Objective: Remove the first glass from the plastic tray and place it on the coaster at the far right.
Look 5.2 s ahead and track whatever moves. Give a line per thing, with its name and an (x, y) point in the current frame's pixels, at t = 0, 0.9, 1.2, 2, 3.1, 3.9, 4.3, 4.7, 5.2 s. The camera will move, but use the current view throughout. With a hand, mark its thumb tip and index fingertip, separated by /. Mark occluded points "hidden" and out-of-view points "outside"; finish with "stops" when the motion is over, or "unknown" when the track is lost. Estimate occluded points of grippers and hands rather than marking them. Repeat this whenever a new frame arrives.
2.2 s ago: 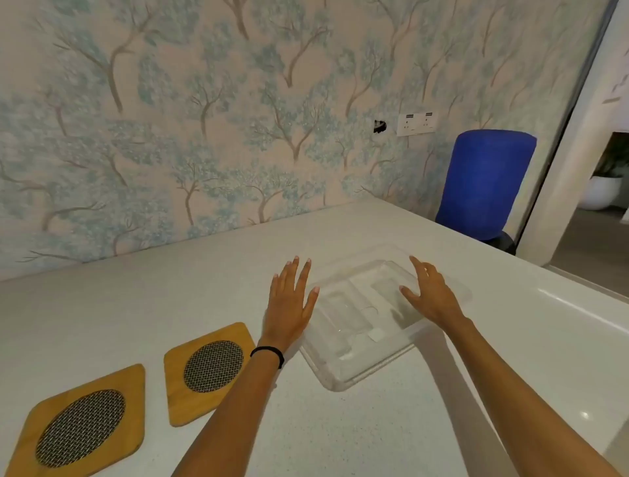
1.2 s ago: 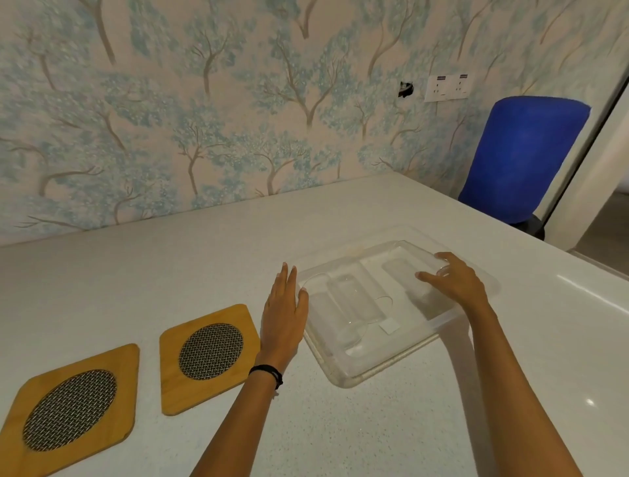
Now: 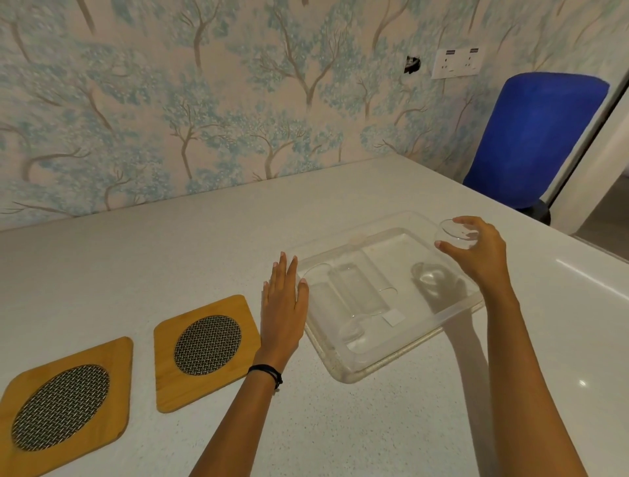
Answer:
clear drinking glass: (358, 290) (358, 290) (359, 288) (363, 276) (392, 247) (398, 255) (404, 252) stops
right hand: (435, 239)/(455, 218) (365, 257)/(369, 237) (348, 274)/(354, 246) (354, 280)/(352, 244) (379, 255)/(387, 211) (386, 248)/(389, 214) (342, 268)/(339, 251) (322, 291)/(326, 262) (324, 316)/(333, 266)

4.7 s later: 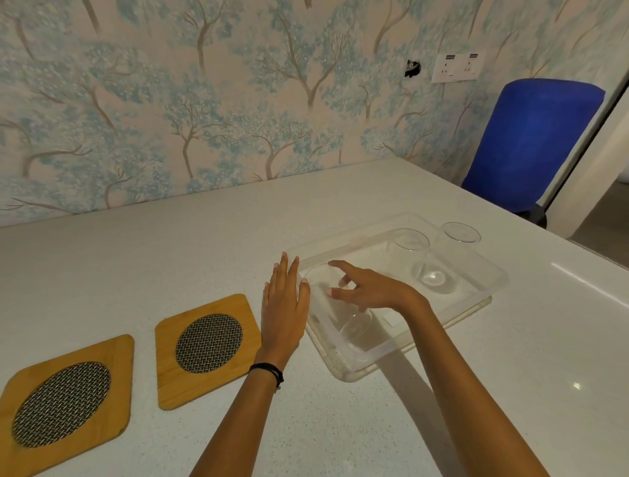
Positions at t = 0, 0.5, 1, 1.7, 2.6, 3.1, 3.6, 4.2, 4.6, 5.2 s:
clear drinking glass: (335, 310) (341, 314) (352, 292) (351, 264) (347, 275) (347, 271) (346, 271) (315, 235) (241, 280) (201, 316)
left hand: (303, 280)/(295, 254) (302, 279)/(294, 254) (302, 279)/(295, 254) (304, 280)/(295, 254) (299, 282)/(292, 258) (211, 322)/(206, 297) (180, 356)/(175, 329) (176, 357)/(173, 335) (177, 357)/(173, 333) (176, 356)/(173, 327)
right hand: (324, 291)/(327, 262) (326, 315)/(334, 266) (335, 284)/(346, 248) (337, 264)/(350, 229) (338, 279)/(338, 239) (338, 277)/(335, 240) (333, 275)/(333, 242) (293, 226)/(308, 190) (210, 276)/(223, 240) (169, 320)/(175, 279)

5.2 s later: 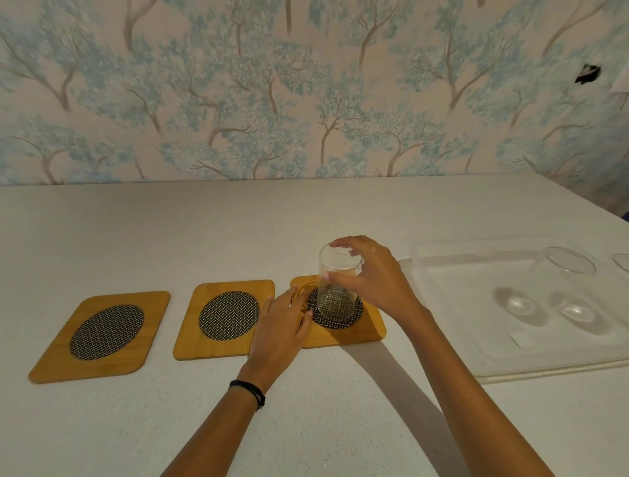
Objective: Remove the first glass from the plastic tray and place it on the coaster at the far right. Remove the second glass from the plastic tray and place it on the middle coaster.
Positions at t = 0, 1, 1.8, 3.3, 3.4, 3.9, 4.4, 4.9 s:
clear drinking glass: (550, 282) (550, 282) (548, 276) (468, 253) (452, 265) (368, 301) (258, 296) (222, 289)
left hand: (309, 308)/(308, 285) (329, 333)/(333, 320) (473, 335)/(466, 300) (368, 359)/(363, 330) (341, 360)/(339, 330) (229, 363)/(229, 334) (221, 362)/(219, 338) (213, 356)/(213, 334)
right hand: (323, 275)/(330, 243) (426, 247)/(427, 225) (543, 262)/(549, 241) (461, 245)/(470, 210) (444, 253)/(452, 218) (356, 290)/(354, 250) (234, 290)/(233, 254) (197, 284)/(200, 252)

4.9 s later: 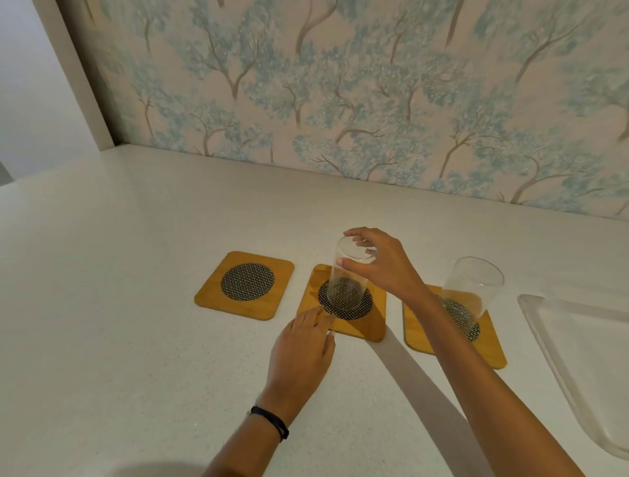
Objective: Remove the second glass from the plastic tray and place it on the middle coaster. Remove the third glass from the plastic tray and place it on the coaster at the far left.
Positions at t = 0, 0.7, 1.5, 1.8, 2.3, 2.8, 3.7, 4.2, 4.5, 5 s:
clear drinking glass: outside outside outside outside outside outside outside (547, 338) (461, 321) (363, 299)
left hand: (331, 329)/(332, 310) (355, 334)/(357, 323) (616, 403)/(615, 373) outside outside outside/(626, 372) (505, 387)/(499, 350) (383, 335)/(383, 310) (312, 313)/(316, 291) (241, 303)/(243, 283)
right hand: (338, 262)/(343, 235) (419, 276)/(403, 269) outside outside outside outside outside (520, 323)/(544, 273) (442, 312)/(459, 264) (348, 293)/(361, 247)

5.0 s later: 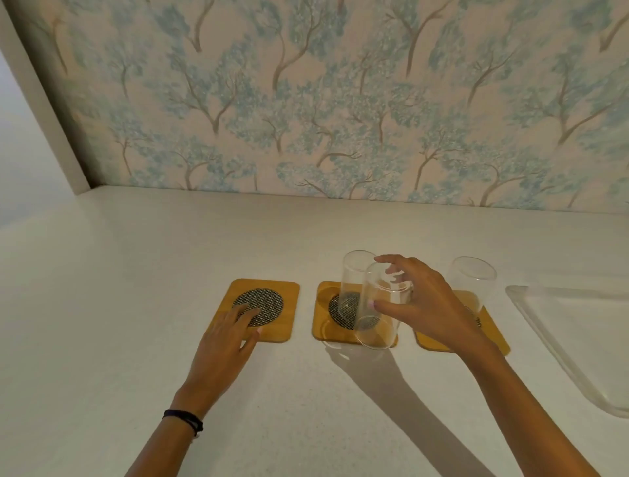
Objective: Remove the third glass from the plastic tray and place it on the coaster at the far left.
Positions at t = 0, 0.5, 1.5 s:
clear drinking glass: (383, 305) (293, 296) (251, 280)
left hand: (259, 327)/(257, 308) (240, 323)/(236, 302) (242, 328)/(236, 309)
right hand: (368, 301)/(372, 258) (283, 291)/(288, 252) (238, 279)/(243, 246)

